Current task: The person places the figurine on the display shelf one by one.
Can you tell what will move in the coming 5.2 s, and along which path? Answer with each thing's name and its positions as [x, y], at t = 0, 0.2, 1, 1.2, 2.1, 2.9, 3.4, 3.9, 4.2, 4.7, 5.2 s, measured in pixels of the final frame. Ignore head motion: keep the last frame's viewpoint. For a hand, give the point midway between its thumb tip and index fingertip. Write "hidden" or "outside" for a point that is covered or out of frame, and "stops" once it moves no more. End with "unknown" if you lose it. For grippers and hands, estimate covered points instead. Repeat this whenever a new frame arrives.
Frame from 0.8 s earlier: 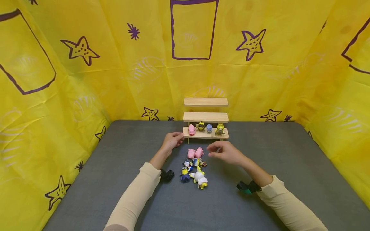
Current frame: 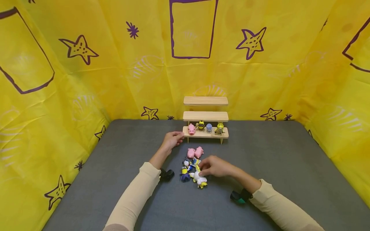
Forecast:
white and yellow eared figurine: [199, 179] [198, 179] [198, 180] [198, 177] [198, 179] [197, 184] [197, 186] [196, 179] [196, 170] [199, 146] [201, 122]
right hand: [197, 175] [195, 176] [192, 179] [193, 177] [193, 179] [193, 184] [194, 188] [194, 181] [196, 174] [199, 150] [201, 124]

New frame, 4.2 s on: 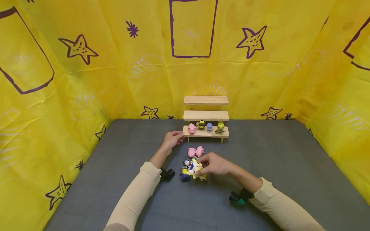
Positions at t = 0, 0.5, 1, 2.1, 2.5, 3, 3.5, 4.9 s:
white and yellow eared figurine: [197, 169] [200, 146] [202, 121] [196, 105] stops
right hand: [196, 174] [200, 150] [201, 124] [197, 106] [193, 108] [193, 110] [193, 109] [199, 130]

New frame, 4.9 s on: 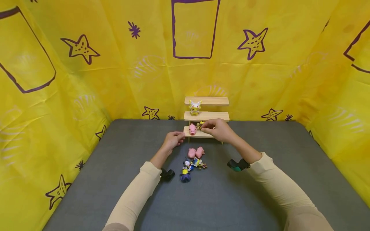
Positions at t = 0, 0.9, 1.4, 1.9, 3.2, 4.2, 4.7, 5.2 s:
small brown-headed figurine: [201, 164] [201, 164] [200, 164] [199, 161] [207, 146] [210, 121] [208, 115] [206, 112]
right hand: [200, 131] [201, 166] [201, 168] [200, 161] [204, 141] [207, 116] [206, 110] [205, 107]

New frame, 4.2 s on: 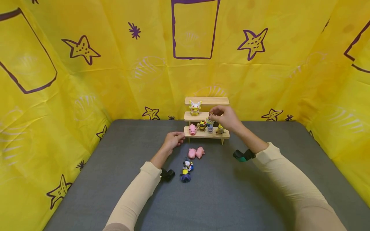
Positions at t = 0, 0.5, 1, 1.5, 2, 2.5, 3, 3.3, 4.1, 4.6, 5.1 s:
small brown-headed figurine: [210, 121] [208, 115] [206, 112] [206, 110] stops
right hand: [207, 116] [206, 110] [205, 107] [204, 106] [202, 106] [201, 104] [208, 99] [206, 104] [198, 144] [197, 154] [196, 153]

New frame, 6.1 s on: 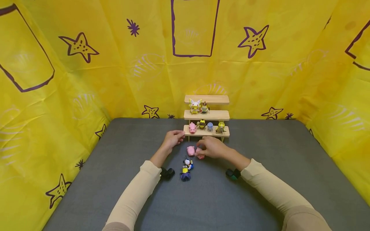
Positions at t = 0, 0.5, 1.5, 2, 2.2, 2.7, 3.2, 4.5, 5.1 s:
pink pig figurine: [200, 153] [200, 153] [202, 141] [208, 126] [210, 121] [214, 114] stops
right hand: [195, 152] [197, 155] [198, 144] [205, 127] [207, 122] [211, 116] [212, 113] [212, 112] [209, 114]

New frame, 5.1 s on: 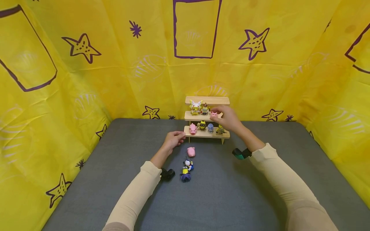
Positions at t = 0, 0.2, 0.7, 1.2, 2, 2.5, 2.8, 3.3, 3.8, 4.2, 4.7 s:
pink pig figurine: [191, 151] [191, 151] [191, 151] [191, 151] [193, 153] [192, 154] [193, 155] [194, 154] [196, 153] [198, 146] [205, 130]
right hand: [209, 115] [204, 120] [192, 136] [189, 147] [188, 155] [189, 155] [189, 156] [189, 155] [191, 156] [193, 147] [201, 132]

